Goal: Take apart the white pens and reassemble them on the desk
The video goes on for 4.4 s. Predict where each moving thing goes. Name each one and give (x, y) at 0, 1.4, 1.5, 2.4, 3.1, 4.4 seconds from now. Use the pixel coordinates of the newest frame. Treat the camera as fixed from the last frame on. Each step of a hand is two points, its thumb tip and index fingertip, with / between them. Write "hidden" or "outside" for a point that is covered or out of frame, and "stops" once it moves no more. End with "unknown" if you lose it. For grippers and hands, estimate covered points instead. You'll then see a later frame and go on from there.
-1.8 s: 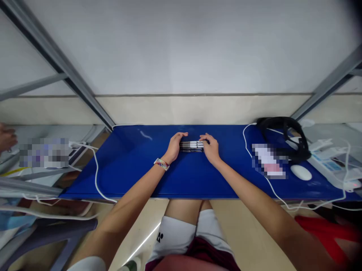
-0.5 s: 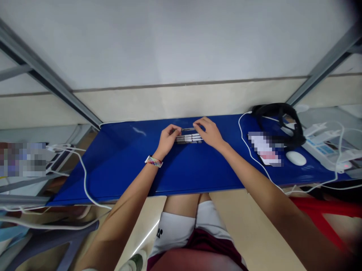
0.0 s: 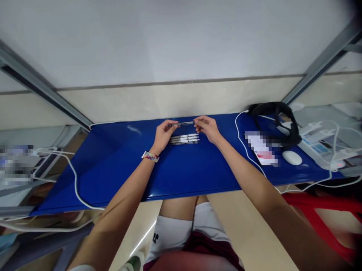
left hand: (178, 126)/(178, 123) (176, 128)/(176, 131) (175, 127)/(175, 132) (169, 121)/(171, 137) (171, 124)/(172, 133) (166, 124)/(165, 122)
right hand: (193, 121)/(194, 121) (191, 123)/(191, 123) (192, 123)/(191, 122) (189, 127)/(190, 125) (189, 126)/(190, 125) (198, 121)/(198, 119)

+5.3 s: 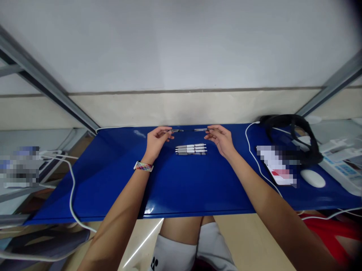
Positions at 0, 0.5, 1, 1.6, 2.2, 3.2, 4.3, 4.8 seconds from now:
left hand: (173, 132)/(172, 129) (173, 132)/(172, 129) (175, 133)/(173, 130) (178, 131)/(174, 144) (181, 137)/(179, 127) (182, 137)/(181, 136) (183, 137)/(182, 133) (184, 137)/(183, 134)
right hand: (209, 131)/(209, 128) (209, 130)/(209, 128) (207, 131)/(207, 129) (202, 135)/(200, 133) (201, 135)/(200, 133) (201, 136)/(201, 133) (208, 133)/(204, 130) (211, 131)/(204, 129)

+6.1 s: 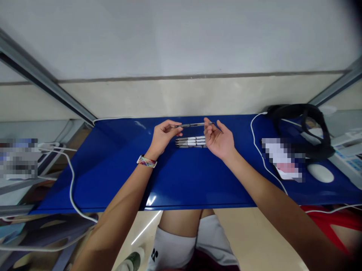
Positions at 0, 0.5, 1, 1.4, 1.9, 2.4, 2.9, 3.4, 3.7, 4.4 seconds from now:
gray translucent pen: (193, 125) (193, 125) (193, 126) (194, 126) (193, 125) (194, 126) (194, 125) (190, 127) (191, 132) (191, 135)
left hand: (184, 129)/(181, 126) (184, 129)/(181, 126) (184, 129)/(181, 126) (185, 130)/(182, 127) (184, 129)/(182, 126) (186, 130)/(183, 128) (186, 130)/(183, 128) (181, 128)/(182, 127) (181, 133)/(185, 133) (181, 137)/(184, 137)
right hand: (215, 120)/(205, 121) (211, 125)/(208, 121) (212, 123)/(208, 120) (212, 123)/(208, 120) (214, 125)/(209, 119) (214, 123)/(209, 119) (215, 119)/(207, 118) (204, 126)/(202, 125) (203, 132)/(199, 131) (203, 134)/(198, 137)

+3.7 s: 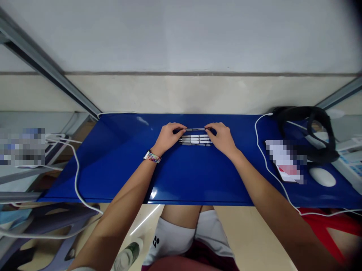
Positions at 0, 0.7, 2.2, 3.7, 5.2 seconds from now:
gray translucent pen: (196, 145) (196, 145) (196, 145) (198, 128) (196, 124)
left hand: (185, 131)/(189, 130) (184, 134)/(188, 134) (180, 118)/(188, 128) (191, 127)/(192, 128) (182, 119)/(183, 132)
right hand: (207, 130)/(203, 129) (207, 132)/(202, 135) (200, 135)/(199, 139) (203, 130)/(203, 128) (209, 124)/(210, 123)

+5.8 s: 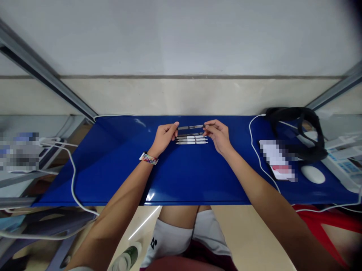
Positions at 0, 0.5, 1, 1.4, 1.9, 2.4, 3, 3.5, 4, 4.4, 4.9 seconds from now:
gray translucent pen: (191, 127) (189, 126) (192, 122) (193, 120) (194, 121) (194, 121) (193, 125) (188, 127) stops
left hand: (179, 122)/(177, 136) (176, 120)/(174, 136) (176, 122)/(176, 123) (175, 122)/(175, 120) (176, 124)/(175, 120) (176, 125)/(174, 120) (181, 127)/(180, 124) (177, 120)/(174, 137) (179, 126)/(180, 121) (177, 125)/(178, 119) (180, 130)/(179, 118)
right hand: (205, 126)/(206, 124) (206, 126)/(206, 124) (214, 123)/(214, 121) (216, 121)/(216, 119) (220, 120)/(219, 119) (220, 119)/(220, 119) (209, 123)/(209, 123) (202, 128)/(202, 126) stops

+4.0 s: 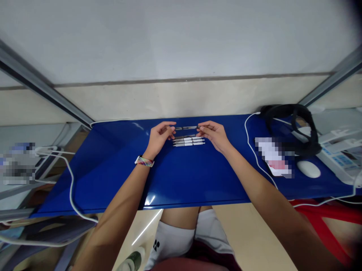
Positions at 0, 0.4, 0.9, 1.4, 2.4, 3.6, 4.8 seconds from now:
right hand: (199, 128)/(199, 125) (200, 128)/(200, 126) (199, 128)/(199, 126) (199, 128)/(199, 126) (206, 124)/(199, 122) stops

